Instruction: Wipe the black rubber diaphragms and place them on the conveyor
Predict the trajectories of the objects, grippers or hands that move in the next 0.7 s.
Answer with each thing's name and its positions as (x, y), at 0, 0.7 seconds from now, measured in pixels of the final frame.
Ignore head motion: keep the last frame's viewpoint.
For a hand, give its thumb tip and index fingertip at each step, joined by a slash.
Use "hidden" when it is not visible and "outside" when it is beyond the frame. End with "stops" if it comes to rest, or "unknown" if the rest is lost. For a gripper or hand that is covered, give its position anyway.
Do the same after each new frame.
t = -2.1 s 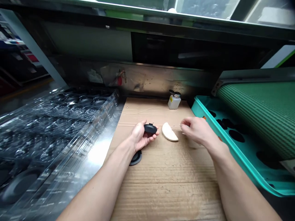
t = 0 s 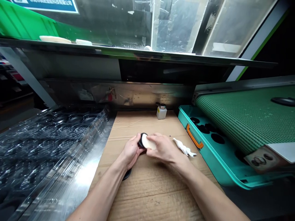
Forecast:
black rubber diaphragm: (143, 141) (145, 132)
white half-round sponge: (148, 142) (156, 135)
left hand: (142, 135)/(147, 135) (146, 135)/(144, 128)
right hand: (151, 150)/(149, 146) (155, 140)/(153, 131)

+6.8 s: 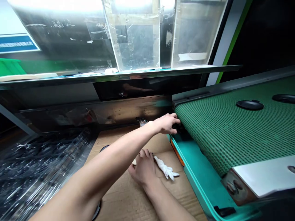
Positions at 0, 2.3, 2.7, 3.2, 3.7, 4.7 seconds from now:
black rubber diaphragm: hidden (148, 144) (149, 139) (106, 167) (106, 172) (107, 168)
white half-round sponge: (135, 161) hidden (129, 164) (115, 165) (111, 164) (112, 172)
bunch of black rubber diaphragms: (177, 127) (158, 143) stops
left hand: (175, 132)/(180, 126) (152, 145)/(151, 132) (154, 147)/(151, 135) (104, 157)/(111, 159) (108, 159)/(119, 155) (105, 159)/(115, 155)
right hand: (132, 164)/(134, 159) (128, 169)/(129, 160) (127, 170)/(128, 160) (114, 172)/(115, 158) (108, 174)/(110, 161) (109, 178)/(112, 162)

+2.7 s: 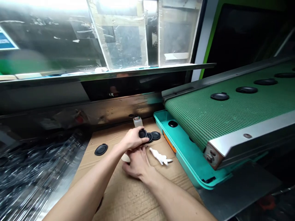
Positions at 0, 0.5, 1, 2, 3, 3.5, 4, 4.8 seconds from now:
black rubber diaphragm: (142, 133) (103, 162) (104, 167) (105, 163) (106, 163) (107, 163) (105, 164) (107, 170)
white half-round sponge: (126, 158) (112, 159) (108, 159) (110, 165) (115, 153) (115, 151) (113, 166) (109, 163)
left hand: (148, 139)/(144, 129) (100, 154)/(107, 154) (105, 155)/(115, 150) (101, 155)/(111, 150) (102, 154)/(110, 151) (103, 155)/(112, 151) (101, 154)/(111, 151) (106, 155)/(115, 151)
right hand: (125, 163)/(124, 154) (111, 165)/(112, 153) (106, 168)/(107, 157) (108, 171)/(109, 156) (113, 159)/(114, 151) (109, 162)/(115, 154) (112, 160)/(115, 157) (110, 160)/(112, 154)

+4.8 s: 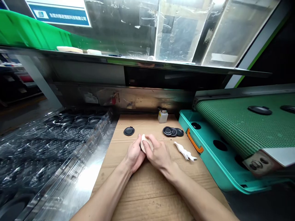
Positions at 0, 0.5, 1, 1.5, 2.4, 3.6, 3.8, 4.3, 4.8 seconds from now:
black rubber diaphragm: (142, 147) (140, 146) (140, 145) (139, 138) (137, 138) (148, 153) (149, 153) (150, 152) (151, 156)
white half-round sponge: (145, 142) (143, 139) (143, 139) (152, 142) (147, 153) hidden hidden hidden hidden
white cloth: (185, 152) (185, 152) (185, 152) (185, 152) (185, 152) (161, 149) (157, 148) (157, 149) (160, 159)
left hand: (142, 134)/(149, 134) (141, 134)/(149, 133) (141, 135)/(148, 133) (134, 133)/(140, 128) (130, 129)/(142, 131) (148, 138)/(156, 152) (149, 138)/(157, 153) (151, 138)/(157, 153) (151, 139)/(157, 155)
right hand: (147, 139)/(147, 135) (145, 139)/(148, 133) (143, 142)/(148, 134) (153, 141)/(155, 140) (150, 145)/(152, 147) (153, 146)/(152, 149) (153, 147)/(152, 148) (153, 146)/(154, 149) (154, 147)/(154, 150)

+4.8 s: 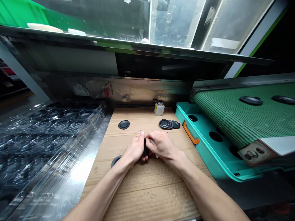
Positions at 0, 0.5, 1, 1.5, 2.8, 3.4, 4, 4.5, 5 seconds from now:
black rubber diaphragm: (146, 148) (137, 136) (131, 132) (135, 133) (139, 133) (140, 133) (138, 132) (139, 136) (137, 136)
white half-round sponge: hidden (150, 147) (147, 133) (135, 139) (148, 128) (148, 124) (141, 143) (142, 133) (139, 133)
white cloth: (155, 151) (174, 151) (177, 149) stops
left hand: (146, 131)/(152, 146) (135, 129)/(145, 134) (126, 123)/(138, 127) (130, 125)/(138, 125) (135, 126)/(143, 123) (136, 127)/(142, 123) (135, 126)/(142, 125) stops
right hand: (149, 138)/(149, 142) (164, 136)/(163, 140) (145, 140)/(144, 133) (138, 142)/(135, 134) (145, 132)/(151, 119) (147, 129)/(146, 121) (141, 136)/(139, 136) (146, 130)/(145, 124) (144, 129)/(145, 121)

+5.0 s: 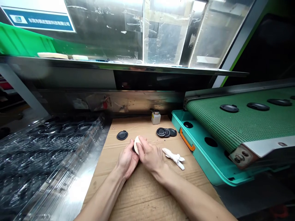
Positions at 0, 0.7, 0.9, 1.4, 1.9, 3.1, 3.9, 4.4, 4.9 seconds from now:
black rubber diaphragm: (135, 147) (131, 142) (131, 139) (133, 137) (140, 146) (140, 143) (132, 143) (122, 135) (123, 132)
white half-round sponge: (137, 144) (144, 150) (143, 150) (144, 150) hidden (139, 147) (147, 143) (145, 146) (144, 146)
left hand: (134, 140)/(142, 137) (126, 138)/(134, 134) (125, 136)/(134, 133) (137, 139)/(133, 131) (148, 152)/(131, 129) (132, 136)/(137, 133) (135, 141)/(132, 136) (125, 134)/(120, 130) (131, 133)/(120, 128)
right hand: (142, 141)/(142, 133) (144, 147)/(144, 146) (144, 147)/(145, 146) (144, 147)/(145, 147) (147, 151)/(145, 146) (142, 145)/(143, 138) (148, 141)/(149, 136) (145, 145)/(146, 142) (145, 145)/(146, 141)

